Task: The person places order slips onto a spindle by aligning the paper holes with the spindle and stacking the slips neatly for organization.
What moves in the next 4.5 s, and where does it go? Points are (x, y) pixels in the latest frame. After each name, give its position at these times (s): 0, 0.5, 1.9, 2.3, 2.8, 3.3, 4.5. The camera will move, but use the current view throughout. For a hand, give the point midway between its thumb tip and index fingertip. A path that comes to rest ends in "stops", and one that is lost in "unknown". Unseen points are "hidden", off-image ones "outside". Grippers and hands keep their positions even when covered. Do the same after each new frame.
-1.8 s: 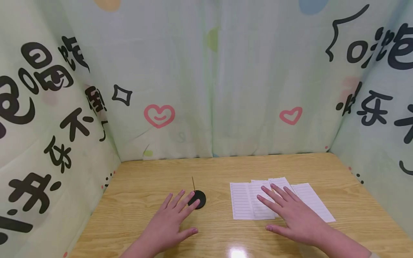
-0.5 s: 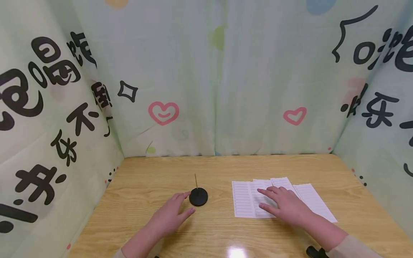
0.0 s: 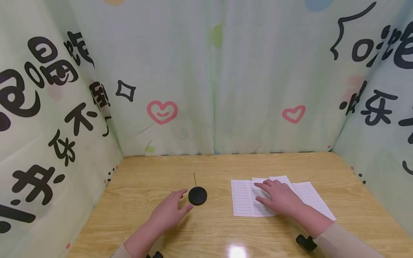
white lined order slip: (243, 198) (243, 198) (243, 198) (244, 201) (244, 199) (245, 194) (242, 187)
right hand: (259, 190) (256, 189) (250, 187) (251, 188) (251, 188) (252, 179) (249, 170)

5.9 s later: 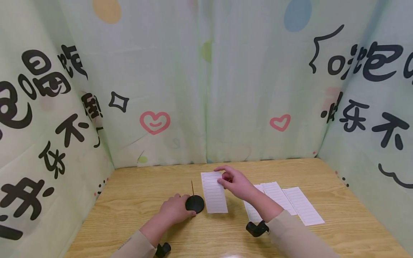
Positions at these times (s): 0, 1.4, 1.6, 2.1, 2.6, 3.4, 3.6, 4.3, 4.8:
white lined order slip: (214, 192) (203, 195) (203, 195) (201, 196) (200, 194) (200, 201) (201, 203) (204, 214) (205, 219)
left hand: (198, 203) (198, 177) (198, 177) (199, 179) (198, 179) (197, 180) (197, 183) (198, 194) (198, 201)
right hand: (221, 175) (210, 177) (210, 177) (208, 177) (209, 177) (209, 180) (210, 182) (211, 193) (212, 200)

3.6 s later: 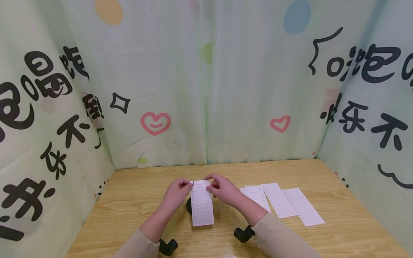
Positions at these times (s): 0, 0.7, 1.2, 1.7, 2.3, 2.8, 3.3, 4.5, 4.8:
white lined order slip: (202, 204) (205, 214) (206, 219) stops
white lined order slip: (255, 199) (255, 199) (255, 199) (255, 199) (255, 199) (255, 199) (255, 199) (260, 201) (263, 202)
left hand: (198, 184) (199, 195) (199, 202) stops
right hand: (210, 183) (212, 194) (212, 200) (213, 199) (233, 195) (256, 190) (260, 190) (258, 191) (262, 187)

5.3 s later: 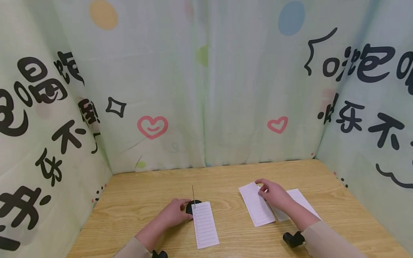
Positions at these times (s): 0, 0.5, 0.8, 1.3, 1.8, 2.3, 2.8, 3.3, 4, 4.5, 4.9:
white lined order slip: (257, 204) (253, 201) (248, 199) (235, 198) (222, 200) (216, 201) (209, 200) (204, 203) (202, 203) stops
left hand: (198, 207) (198, 206) (198, 206) (198, 206) (198, 206) (197, 204) (194, 188) (198, 184) stops
right hand: (261, 187) (259, 182) (254, 180) (242, 178) (230, 180) (224, 179) (218, 178) (213, 180) stops

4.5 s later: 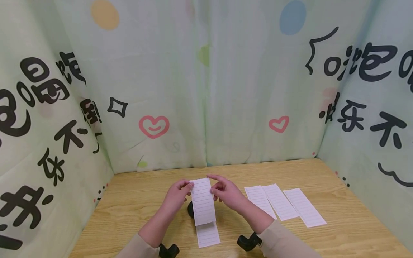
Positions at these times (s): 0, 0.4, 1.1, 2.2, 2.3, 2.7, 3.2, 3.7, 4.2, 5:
white lined order slip: (203, 201) (203, 202) (204, 212) (208, 223) stops
left hand: (200, 183) (199, 184) (200, 192) (202, 204) (202, 205) unknown
right hand: (214, 181) (214, 182) (215, 191) (216, 202) (216, 203) (217, 204) (218, 203) (234, 199) (258, 194) (263, 190)

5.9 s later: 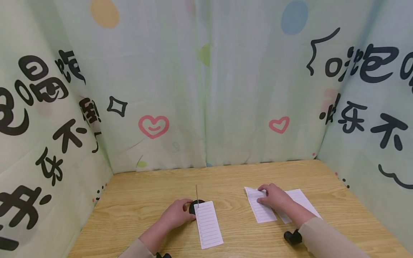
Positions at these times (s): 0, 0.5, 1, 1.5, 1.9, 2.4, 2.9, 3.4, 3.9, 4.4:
white lined order slip: (260, 205) (261, 203) (260, 201) (259, 200) (253, 199) (242, 199) (227, 200) (221, 199) (213, 200) (208, 202)
right hand: (262, 194) (263, 190) (267, 185) (266, 182) (261, 181) (250, 180) (236, 180) (230, 180) (223, 180) (218, 181)

